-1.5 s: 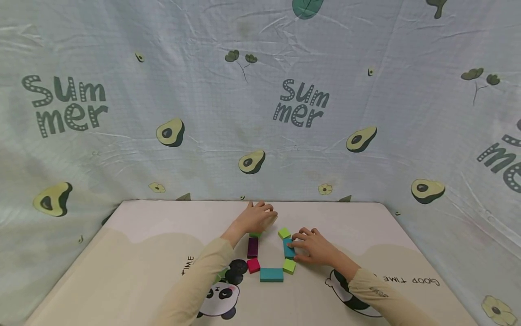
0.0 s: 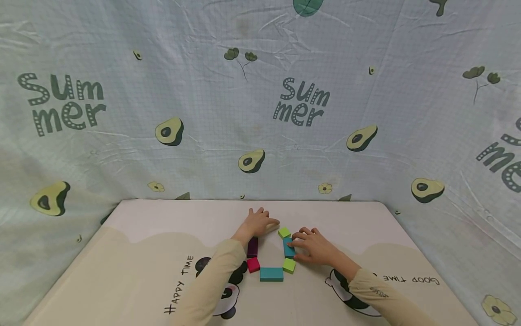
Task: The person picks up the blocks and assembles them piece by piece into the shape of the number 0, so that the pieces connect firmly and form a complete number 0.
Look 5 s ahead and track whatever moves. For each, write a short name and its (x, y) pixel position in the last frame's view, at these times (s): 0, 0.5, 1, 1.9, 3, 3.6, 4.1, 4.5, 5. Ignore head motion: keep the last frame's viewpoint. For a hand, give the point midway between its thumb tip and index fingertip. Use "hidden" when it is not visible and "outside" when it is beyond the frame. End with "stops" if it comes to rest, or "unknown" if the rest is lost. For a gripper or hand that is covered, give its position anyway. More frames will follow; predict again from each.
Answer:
left hand: (271, 224) (265, 227) (263, 227) (265, 226) (248, 231) (249, 230) (250, 230) (258, 225) (262, 228)

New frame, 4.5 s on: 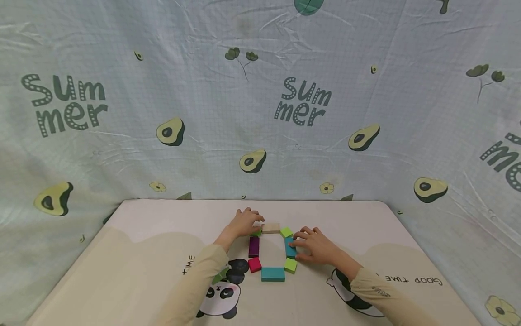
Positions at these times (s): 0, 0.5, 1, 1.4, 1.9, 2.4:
left hand: (260, 225) (263, 228) (266, 227) (279, 230) (284, 231) (271, 225)

